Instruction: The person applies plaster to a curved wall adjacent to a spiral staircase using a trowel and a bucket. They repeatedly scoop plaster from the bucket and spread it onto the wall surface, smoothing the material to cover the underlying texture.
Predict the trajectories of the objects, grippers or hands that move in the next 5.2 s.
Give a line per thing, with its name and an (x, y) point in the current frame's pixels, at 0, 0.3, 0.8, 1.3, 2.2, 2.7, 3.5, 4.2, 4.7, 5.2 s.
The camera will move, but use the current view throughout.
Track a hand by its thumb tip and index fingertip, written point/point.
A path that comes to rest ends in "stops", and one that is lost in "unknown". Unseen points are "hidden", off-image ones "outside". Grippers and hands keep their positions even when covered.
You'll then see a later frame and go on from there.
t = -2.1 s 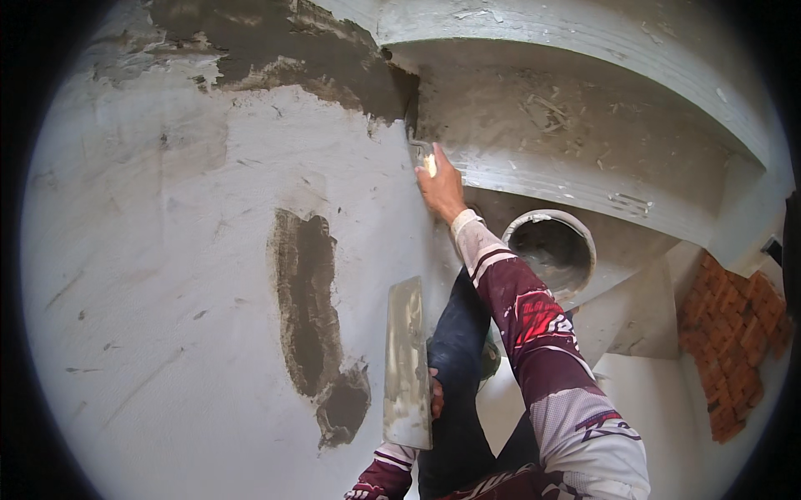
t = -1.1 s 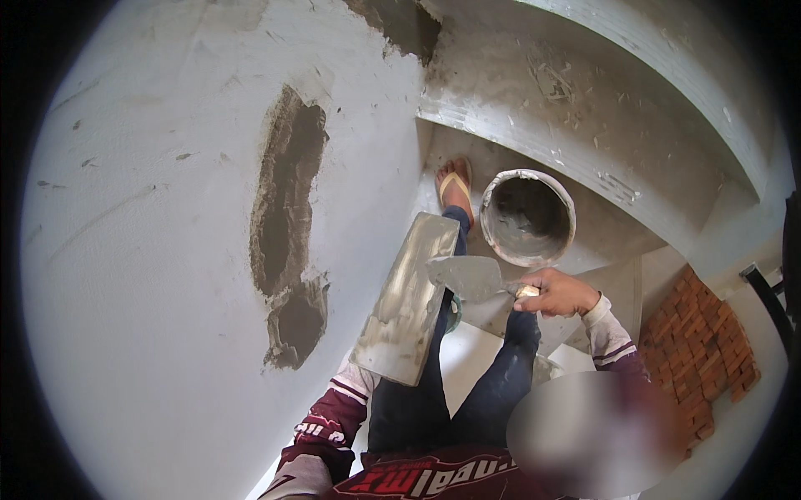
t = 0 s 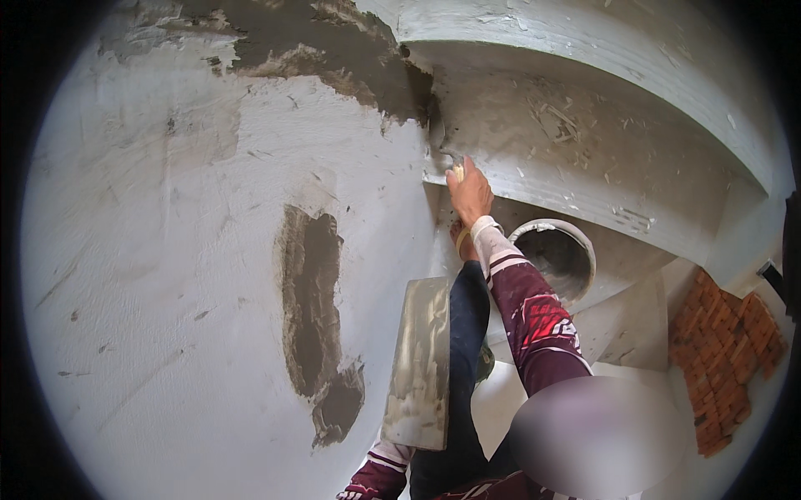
pointed trowel with wooden handle: (439, 141) (427, 143) (439, 131) (420, 125) (439, 107) (440, 104) (448, 146) (399, 159) (393, 147) (497, 306)
rectangular steel finishing trowel: (421, 364) (419, 363) (419, 363) (415, 363) (418, 363) (417, 363) (420, 364) (422, 365) (428, 365) (449, 363)
left hand: (425, 394)/(429, 372) (432, 396)/(429, 370) (426, 395)/(423, 371) (423, 390)/(424, 366) (425, 394)/(426, 372) (419, 396)/(422, 378) (442, 400)/(437, 376) (421, 384)/(435, 363) (419, 381)/(441, 365) (425, 371)/(456, 355)
right hand: (450, 173)/(468, 157) (433, 179)/(454, 156) (447, 169)/(467, 150) (430, 164)/(449, 141) (452, 147)/(465, 134) (456, 143)/(460, 135) (457, 183)/(463, 173) (415, 212)/(426, 183) (407, 204)/(421, 178) (531, 332)/(534, 301)

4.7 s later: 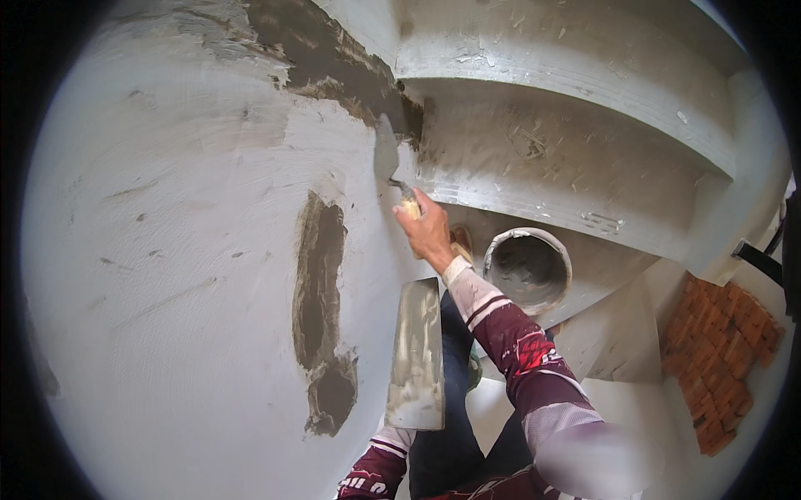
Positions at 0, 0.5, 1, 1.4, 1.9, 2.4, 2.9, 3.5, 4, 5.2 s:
pointed trowel with wooden handle: (388, 164) (476, 296) (542, 337) (477, 164) (410, 102) (358, 77) (526, 264) (597, 237) (541, 314) (378, 109)
rectangular steel finishing trowel: (417, 355) (435, 354) (439, 366) (414, 365) (393, 356) (390, 351) (433, 312) (454, 370) (426, 341) (384, 383)
left hand: (408, 368)/(428, 356) (414, 360)/(442, 346) (421, 385)/(459, 364) (403, 380)/(440, 372) (373, 371)/(410, 376) (361, 366)/(401, 362) (385, 343)/(423, 312) (383, 425)/(407, 393) (352, 339)/(380, 317) (366, 409)/(383, 402)
right hand: (398, 210)/(410, 191) (509, 319)/(509, 289) (587, 351)/(586, 330) (485, 216)/(492, 201) (422, 139)/(439, 132) (383, 127)/(408, 98) (600, 293)/(596, 249) (639, 292)/(638, 270) (589, 348)/(585, 325) (390, 163)/(412, 137)

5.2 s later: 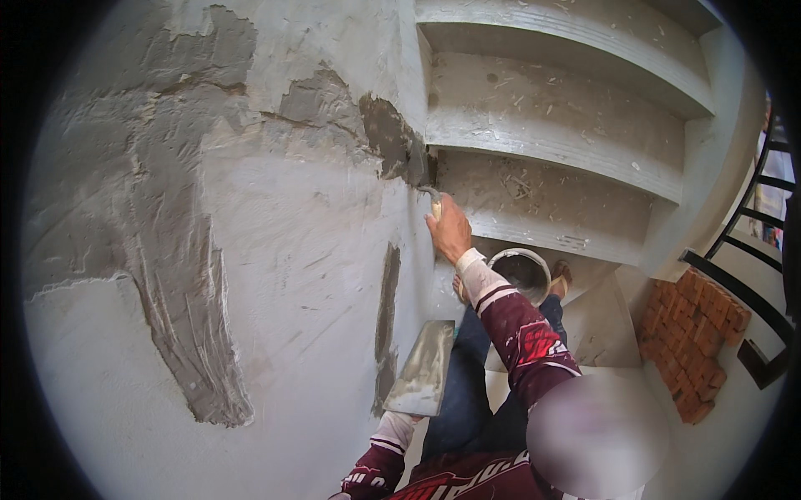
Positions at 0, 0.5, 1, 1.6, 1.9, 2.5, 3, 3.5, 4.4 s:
pointed trowel with wooden handle: (419, 175) (398, 182) (367, 229) (386, 186) (378, 205) (382, 177) (412, 179) (384, 195) (415, 178)
left hand: (411, 390)/(423, 383) (414, 384)/(427, 376) (415, 375)/(429, 368) (409, 379)/(422, 373) (410, 376)/(423, 371) (408, 377)/(421, 373) (402, 381)/(414, 378) (431, 392)/(431, 380) (405, 378)/(415, 375)
right hand: (430, 216)/(443, 196) (411, 231)/(427, 200) (400, 271)/(415, 236) (402, 233)/(417, 201) (396, 255)/(414, 217) (401, 232)/(417, 197) (417, 217)/(432, 195) (400, 244)/(416, 212) (421, 215)/(436, 195)

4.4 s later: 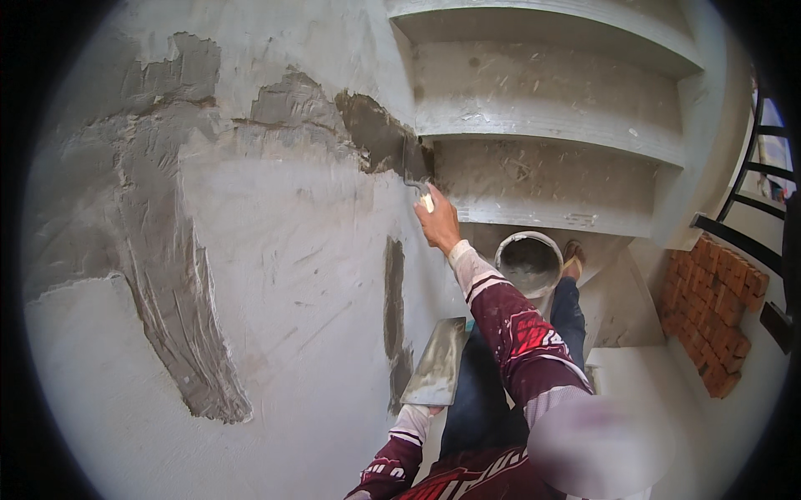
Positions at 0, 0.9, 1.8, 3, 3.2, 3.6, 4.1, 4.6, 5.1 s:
pointed trowel with wooden handle: (411, 170) (399, 160) (494, 282) (550, 257) (514, 307) (463, 182) (404, 158) (383, 162) (367, 162)
rectangular steel finishing trowel: (437, 362) (438, 362) (454, 300) (463, 298) (458, 287) (457, 327) (452, 348) stops
left hand: (423, 373)/(433, 369) (427, 377)/(437, 373) (432, 309)/(449, 298) (443, 322)/(451, 308) (452, 311)/(464, 303) (443, 333)/(457, 324) (436, 355)/(448, 347) (438, 351)/(450, 342) (440, 345)/(453, 334)
right hand: (421, 206)/(434, 184) (412, 199)/(426, 171) (538, 297)/(527, 273) (579, 284)/(580, 276) (551, 321)/(551, 311) (480, 229)/(487, 209) (422, 196)/(435, 170) (405, 207)/(422, 173) (393, 211)/(410, 166)

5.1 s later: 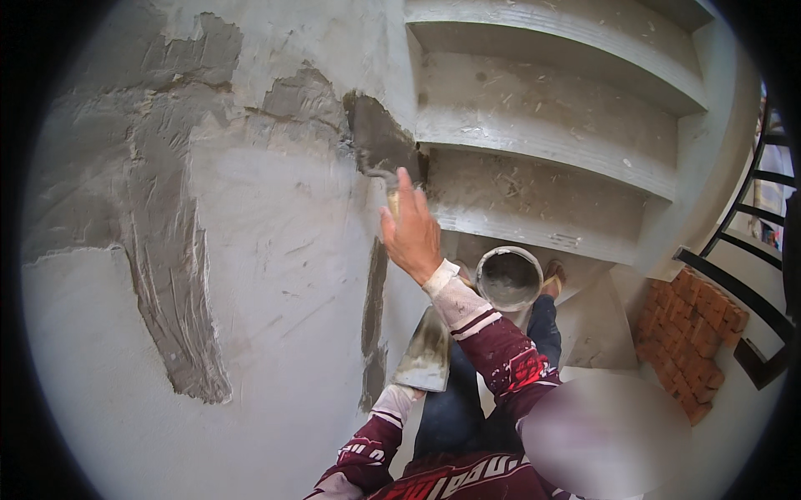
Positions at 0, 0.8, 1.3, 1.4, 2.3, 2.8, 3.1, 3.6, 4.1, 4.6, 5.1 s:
pointed trowel with wooden handle: (367, 162) (369, 160) (371, 161) (355, 170) (395, 194) (355, 223) (442, 264) (509, 305) (520, 290) (529, 282) (531, 280)
rectangular steel finishing trowel: (424, 352) (422, 356) (422, 355) (421, 359) (425, 358) (425, 362) (423, 337) (433, 306) (453, 332) (474, 340) (459, 358)
left hand: (416, 347)/(430, 339) (412, 357)/(425, 350) (413, 357)/(427, 351) (413, 356)/(426, 351) (414, 354)/(429, 350) (420, 351)/(435, 343) (410, 344)/(425, 336) (426, 311)/(449, 313) (445, 346)/(452, 334) (459, 348)/(474, 341) (449, 366)/(462, 359)
right hand: (386, 213)/(408, 171) (387, 204)/(403, 172) (385, 202)/(403, 171) (376, 223)/(393, 182) (404, 229)/(421, 205) (384, 267)/(394, 229) (473, 293)/(475, 264) (541, 327)/(536, 306) (526, 310)/(535, 305) (538, 290)/(542, 274) (492, 281)/(490, 276)

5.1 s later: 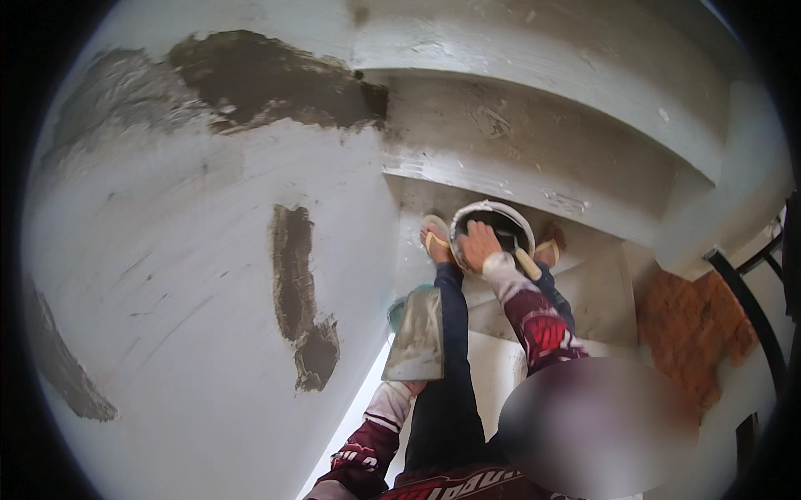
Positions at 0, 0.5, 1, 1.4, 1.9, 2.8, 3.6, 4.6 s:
pointed trowel with wooden handle: (516, 247) (504, 263) (489, 283) (534, 231) (529, 201) (519, 157) (542, 198) (525, 196)
rectangular steel finishing trowel: (417, 335) (417, 341) (423, 338) (426, 331) (429, 330) (443, 312) (454, 303) (465, 287)
white plaster bucket: (493, 239) (493, 239) (490, 258) (516, 217) (529, 182) stops
left hand: (404, 344)/(420, 337) (425, 357)/(433, 346) (407, 347)/(427, 343) (412, 336)/(430, 328) (414, 339)/(431, 333) (425, 322)/(443, 313) (434, 313)/(455, 306) (442, 295)/(464, 295)
right hand: (466, 244)/(465, 236) (469, 238)/(470, 229) (480, 302)/(498, 291) (506, 288)/(524, 280) (548, 127)/(568, 114) (518, 186)/(524, 185) (564, 220)/(566, 206) (545, 223)/(556, 221)

